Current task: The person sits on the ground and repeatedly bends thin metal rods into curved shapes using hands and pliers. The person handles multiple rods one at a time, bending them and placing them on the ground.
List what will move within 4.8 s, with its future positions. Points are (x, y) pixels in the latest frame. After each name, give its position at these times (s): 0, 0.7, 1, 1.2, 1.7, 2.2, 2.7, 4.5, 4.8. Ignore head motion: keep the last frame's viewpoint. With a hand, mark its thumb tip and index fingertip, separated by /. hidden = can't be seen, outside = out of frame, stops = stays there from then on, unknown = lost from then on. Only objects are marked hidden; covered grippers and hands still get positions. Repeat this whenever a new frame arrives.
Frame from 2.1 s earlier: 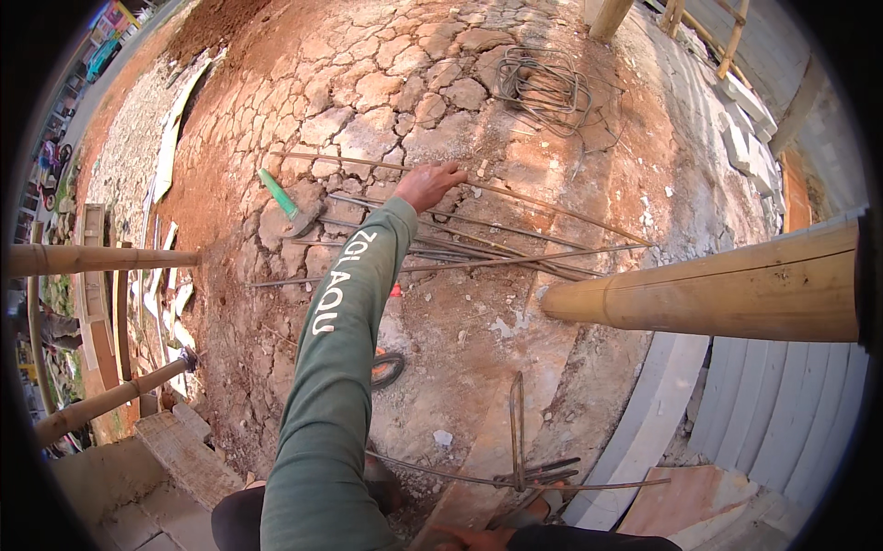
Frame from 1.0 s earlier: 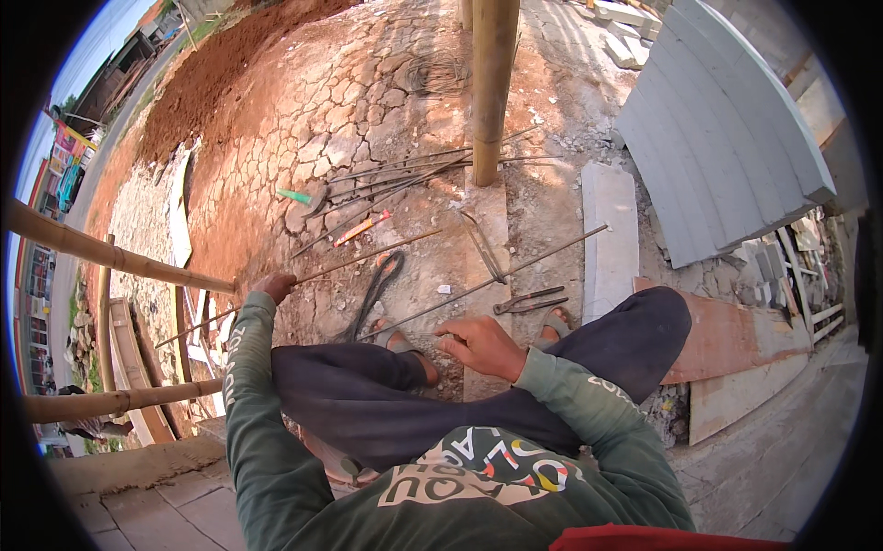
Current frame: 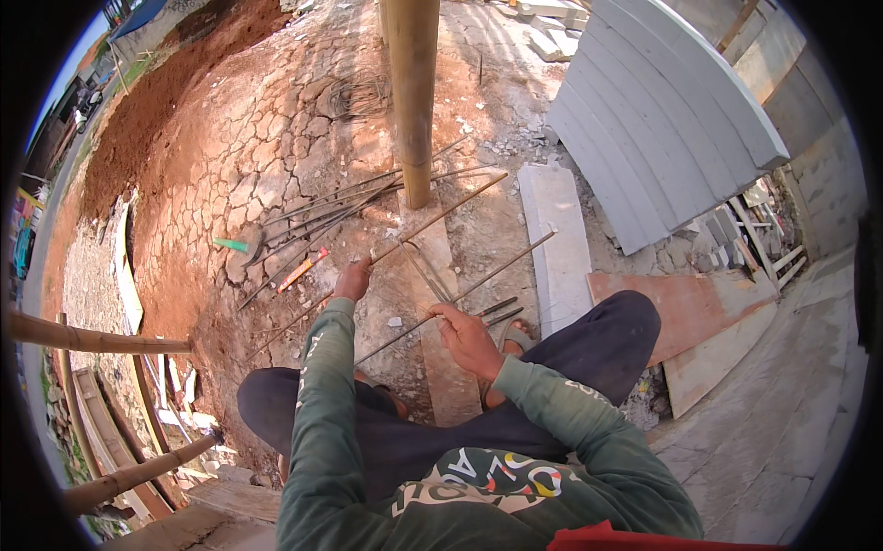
rusty straight rebar rod: (373, 262) (385, 255) (389, 250) stops
bent rebar stirrup: (429, 270) (429, 272) (433, 273) (435, 271) (436, 271) (438, 271) (439, 271) (427, 259) (421, 250)
left hand: (371, 267)/(370, 262) (381, 261)/(385, 253) (390, 252)/(397, 239) (393, 250)/(400, 237) (397, 247)/(403, 237) (404, 236)/(402, 236) (408, 235)/(405, 235) (415, 257)/(407, 247) (410, 249)/(403, 249)
right hand: (443, 325)/(433, 317) (475, 290)/(471, 288) (468, 287)/(469, 283) (470, 289)/(471, 286) (474, 281)/(473, 276) (448, 264)/(441, 255) (440, 254)/(439, 253) (420, 250)/(422, 252) (409, 249)/(419, 250)

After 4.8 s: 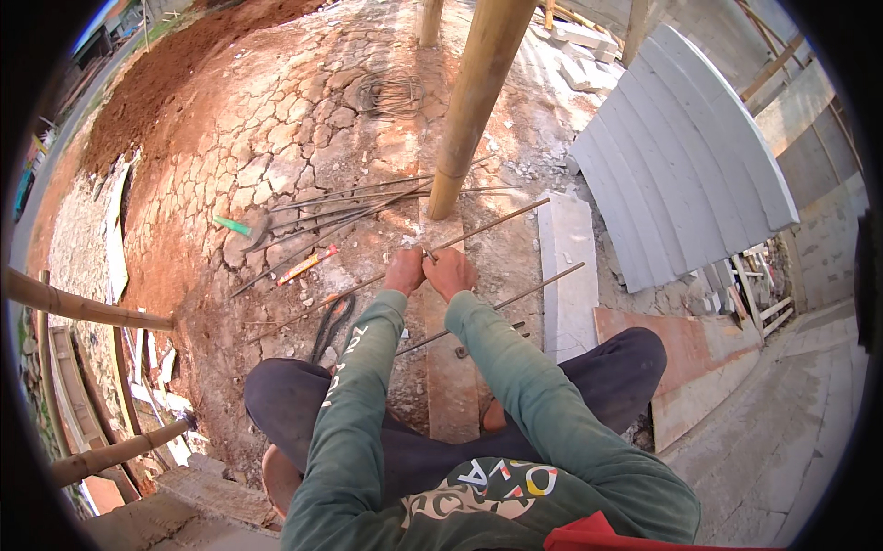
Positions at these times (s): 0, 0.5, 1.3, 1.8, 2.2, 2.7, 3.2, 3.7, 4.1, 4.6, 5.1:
rusty straight rebar rod: (408, 262) (407, 262) (417, 263) (417, 262) (417, 263) (416, 262) (421, 260) (408, 262) (416, 261) (385, 276) (432, 292)
dark straight rebar rod: (491, 309) (491, 309) (491, 309) (491, 309) (491, 309) (491, 309) (491, 309) (491, 309) (491, 309) (464, 307) (468, 326)
bent rebar stirrup: (433, 262) (430, 260) (431, 263) (431, 265) (454, 290) (453, 286) (451, 286) (450, 286) (454, 285) (438, 263) (443, 283)
long-handled steel pliers: (465, 351) (465, 351) (465, 351) (465, 351) (465, 351) (465, 351) (465, 351) (465, 351) (482, 345) (487, 361) (512, 354)
left hand: (426, 260)/(419, 259) (430, 262)/(420, 258) (424, 261)/(416, 264) (424, 242)/(424, 245) (431, 249)/(429, 242) (424, 238)/(426, 238) (432, 236)/(433, 237) (417, 248)/(420, 234) (426, 261)/(429, 238) (426, 263)/(428, 236) (437, 276)/(413, 260)
right hand: (428, 261)/(437, 263) (428, 258)/(437, 259) (432, 259)/(438, 260) (429, 260)/(436, 260) (428, 236)/(432, 237) (430, 231)/(430, 228) (422, 255)/(424, 252) (492, 348)/(494, 342) (497, 343)/(493, 328) (501, 358)/(507, 343) (494, 351)/(509, 342)

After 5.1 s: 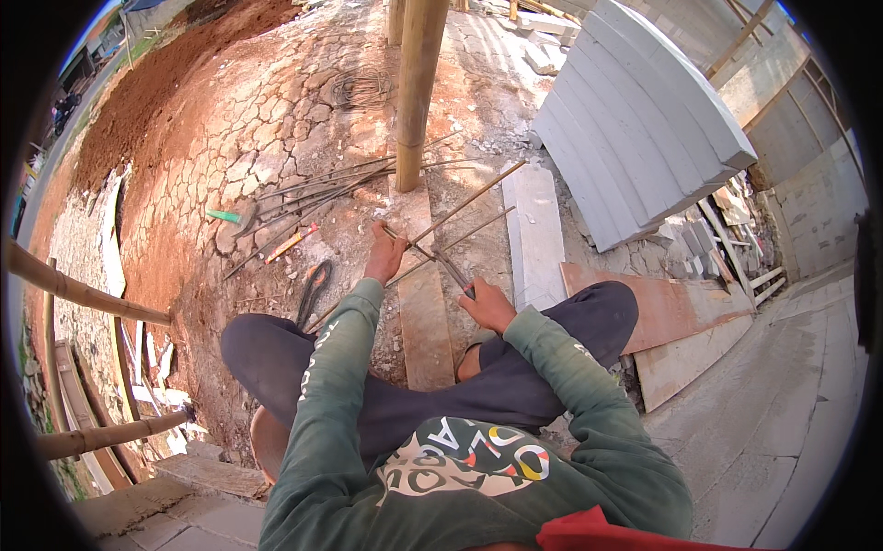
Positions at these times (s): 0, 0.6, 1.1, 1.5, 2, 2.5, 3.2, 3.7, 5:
dark straight rebar rod: (424, 262) (442, 267) (437, 268) (430, 270) (423, 271) (417, 270) stops
long-handled steel pliers: (459, 277) (491, 281) (480, 281) (477, 273) (457, 271) (450, 277) (463, 269) (458, 288) (448, 288)
left hand: (404, 236)/(382, 224) (406, 236)/(406, 259) (408, 235)/(400, 262) (417, 240)/(407, 263) (422, 238)/(413, 260) (416, 236)/(412, 258) (422, 238)/(412, 257) (426, 240)/(414, 257) (418, 237)/(410, 252)
right hand: (458, 298)/(473, 291) (453, 292)/(462, 308) (464, 305)/(470, 292) (474, 302)/(472, 290) (465, 287)/(467, 290) (446, 289)/(454, 287) (481, 279)/(487, 264) (474, 292)/(481, 304) (469, 289)/(459, 320)

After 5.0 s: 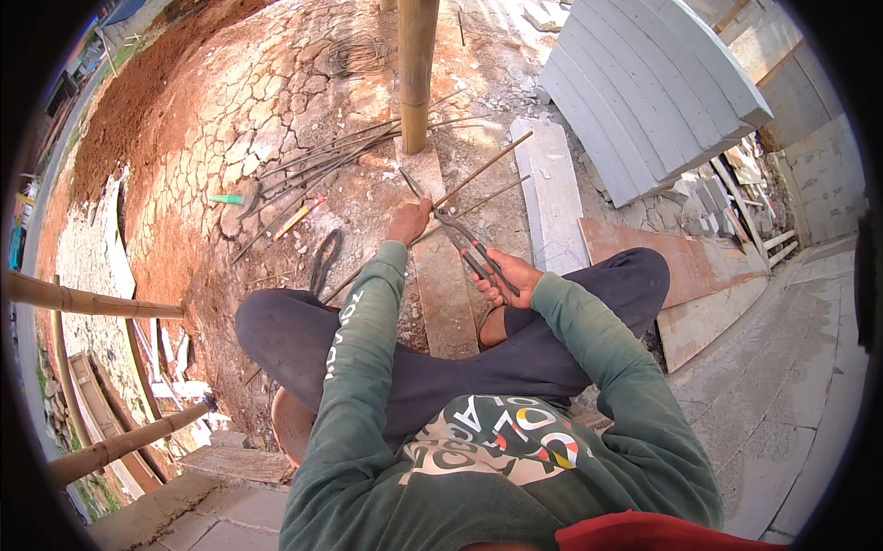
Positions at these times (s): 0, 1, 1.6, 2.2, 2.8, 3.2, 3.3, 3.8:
long-handled steel pliers: (470, 248) (478, 226) (475, 241) stops
right hand: (487, 249)/(479, 282) (519, 241)/(521, 240) (493, 268)/(505, 269) (490, 271)/(503, 255) (493, 251)/(496, 259) (486, 268)/(493, 267) (490, 274)/(501, 256) (491, 259)/(500, 255)

